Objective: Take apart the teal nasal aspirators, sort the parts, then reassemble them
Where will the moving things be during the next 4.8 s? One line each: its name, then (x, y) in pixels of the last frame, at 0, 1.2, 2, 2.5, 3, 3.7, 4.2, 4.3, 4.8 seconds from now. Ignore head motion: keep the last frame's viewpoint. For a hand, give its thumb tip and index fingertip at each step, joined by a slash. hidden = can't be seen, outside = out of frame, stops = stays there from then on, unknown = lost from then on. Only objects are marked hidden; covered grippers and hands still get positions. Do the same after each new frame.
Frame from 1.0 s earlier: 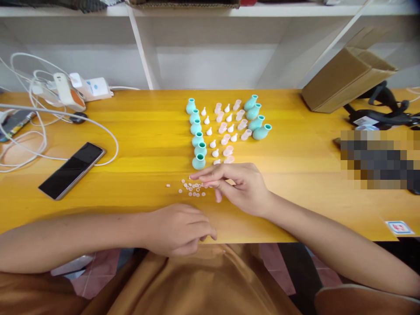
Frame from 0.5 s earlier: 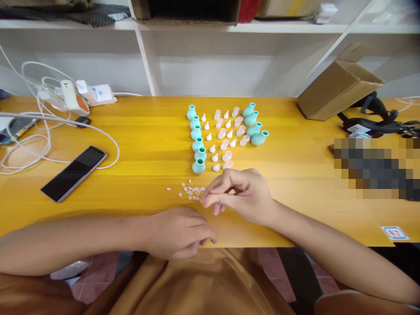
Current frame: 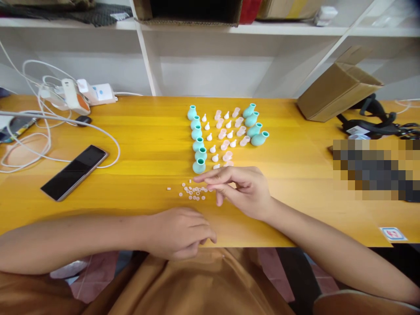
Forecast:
white nozzle tip: (233, 144) (233, 144) (233, 144) (233, 144) (233, 144) (233, 144) (233, 144) (235, 145) (246, 142)
left hand: (201, 240)/(213, 246) (206, 238)/(213, 241) (202, 234)/(212, 241) (201, 234)/(212, 240) (189, 194)/(181, 214) (171, 164)/(175, 165) (160, 188)/(165, 185) (161, 190)/(167, 188) (169, 187)/(172, 188)
right hand: (210, 189)/(210, 192) (243, 216)/(244, 207) (261, 119)/(261, 111) (259, 131)/(246, 129) (241, 135)/(239, 134) (246, 137)/(237, 137) (236, 141)/(232, 138) (237, 141)/(232, 140) (246, 135)/(242, 133)

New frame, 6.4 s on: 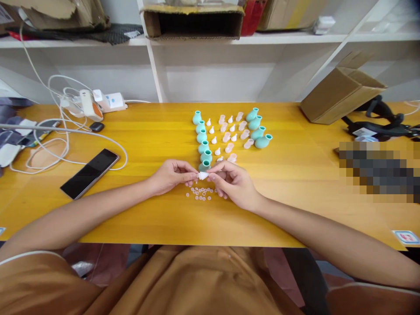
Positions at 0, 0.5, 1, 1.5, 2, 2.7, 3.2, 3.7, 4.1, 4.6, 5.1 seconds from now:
white nozzle tip: (203, 176) (202, 177) (202, 176) (200, 180) (199, 181) (196, 186) (181, 157) (183, 161) stops
translucent pink connector tube: (249, 144) (249, 144) (249, 144) (249, 144) (249, 144) (249, 144) (249, 144) (238, 155) (225, 170) (224, 186) (219, 191)
left hand: (199, 177)/(196, 176) (197, 176)/(195, 174) (199, 179)/(195, 176) (197, 183)/(193, 178) (197, 185)/(192, 180) (200, 194)/(197, 185) (183, 159)/(181, 158) (184, 162)/(183, 157) (197, 181)/(197, 180) (198, 183)/(198, 180) (212, 200)/(210, 197)
right hand: (209, 176)/(208, 175) (206, 182)/(209, 180) (207, 178)/(210, 178) (206, 181)/(207, 181) (205, 182)/(204, 181) (204, 194)/(200, 190) (251, 140)/(247, 137) unknown

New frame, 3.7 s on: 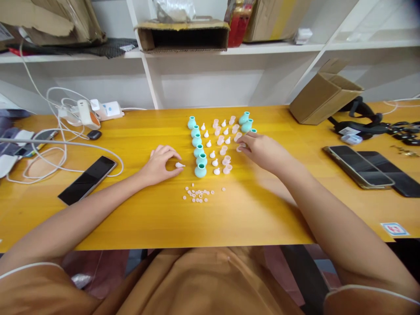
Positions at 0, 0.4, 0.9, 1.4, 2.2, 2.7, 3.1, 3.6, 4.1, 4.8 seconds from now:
translucent pink connector tube: (231, 157) (218, 172) (218, 187) (213, 192) (209, 178) (203, 180) (199, 184) stops
left hand: (181, 167)/(179, 162) (194, 185)/(194, 183) (195, 186)/(195, 184) (208, 202)/(205, 199) (200, 189)/(193, 185) (201, 192)/(190, 181) (200, 194)/(192, 189) (199, 199)/(190, 191) (201, 200)/(191, 189) (201, 202)/(191, 184)

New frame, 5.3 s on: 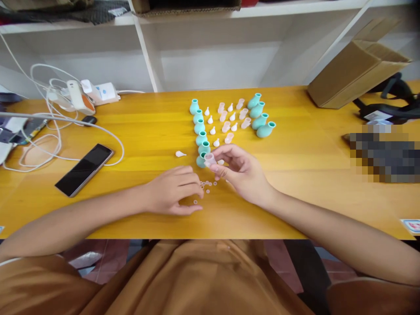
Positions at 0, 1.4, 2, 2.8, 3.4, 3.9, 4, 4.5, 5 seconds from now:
translucent pink connector tube: (211, 161) (197, 179) (197, 176) (199, 175) (199, 176) (199, 176) (199, 175) (199, 177) (200, 180)
left hand: (201, 204)/(200, 197) (190, 189)/(204, 184) (191, 187)/(199, 184) (193, 185)/(201, 181) (199, 184)/(198, 180) (198, 184)/(196, 181) (198, 184)/(196, 181) (200, 188)/(194, 182) (196, 191)/(199, 186)
right hand: (209, 168)/(213, 159) (200, 185)/(196, 178) (200, 182)/(196, 177) (200, 182)/(198, 176) (200, 182)/(199, 176) (200, 182)/(200, 175) (200, 182)/(200, 175) (200, 184)/(200, 176) (203, 187)/(203, 178)

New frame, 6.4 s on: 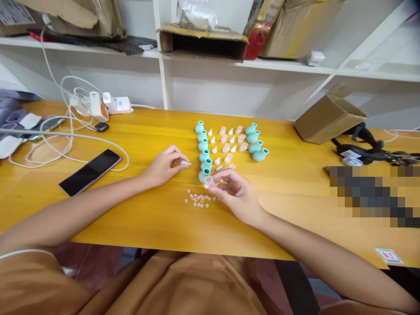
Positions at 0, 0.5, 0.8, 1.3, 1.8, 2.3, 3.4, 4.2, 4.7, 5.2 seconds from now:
white nozzle tip: (185, 163) (195, 180) (198, 183) (202, 199) (198, 212) (198, 218) (197, 215) (197, 188) (188, 168) (188, 167)
translucent pink connector tube: (209, 182) (204, 191) (206, 190) (202, 204) hidden hidden hidden (208, 192) (198, 167) (197, 167)
left hand: (189, 165)/(188, 164) (199, 181)/(196, 178) (200, 183)/(195, 180) (204, 202)/(203, 199) (199, 217)/(199, 216) (198, 221)/(197, 222) (198, 222)/(200, 222) (201, 197)/(198, 186) (195, 173)/(188, 167) (194, 170)/(187, 165)
right hand: (210, 189)/(213, 181) (205, 199)/(207, 188) (205, 197)/(208, 187) (199, 207)/(201, 195) (196, 220)/(197, 206) (197, 222)/(193, 198) (197, 223)/(192, 204) (230, 191)/(227, 197) (239, 166)/(244, 169) unknown

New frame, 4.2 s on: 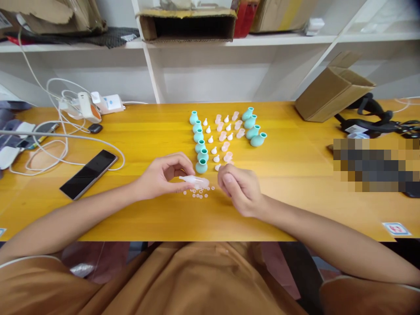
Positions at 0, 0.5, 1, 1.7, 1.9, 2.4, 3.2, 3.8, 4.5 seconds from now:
teal aspirator bulb: (258, 140) (258, 140) (258, 140) (256, 141) (259, 139) (256, 138) (225, 175) (222, 182) (225, 187)
white nozzle tip: (188, 179) (181, 162) (181, 160) (183, 163) (184, 164) (184, 165) (196, 188) (198, 189) (199, 192)
translucent pink connector tube: (202, 183) (191, 159) (191, 159) (193, 160) (194, 160) (194, 162) (207, 184) (207, 188) (208, 188)
left hand: (195, 188)/(192, 178) (189, 166)/(182, 160) (188, 162)/(181, 159) (189, 165)/(184, 161) (189, 166)/(185, 162) (189, 168)/(185, 163) (202, 195)/(197, 187) (204, 192)/(196, 188) (204, 192)/(195, 192)
right hand: (223, 179)/(222, 186) (232, 154)/(237, 156) unknown

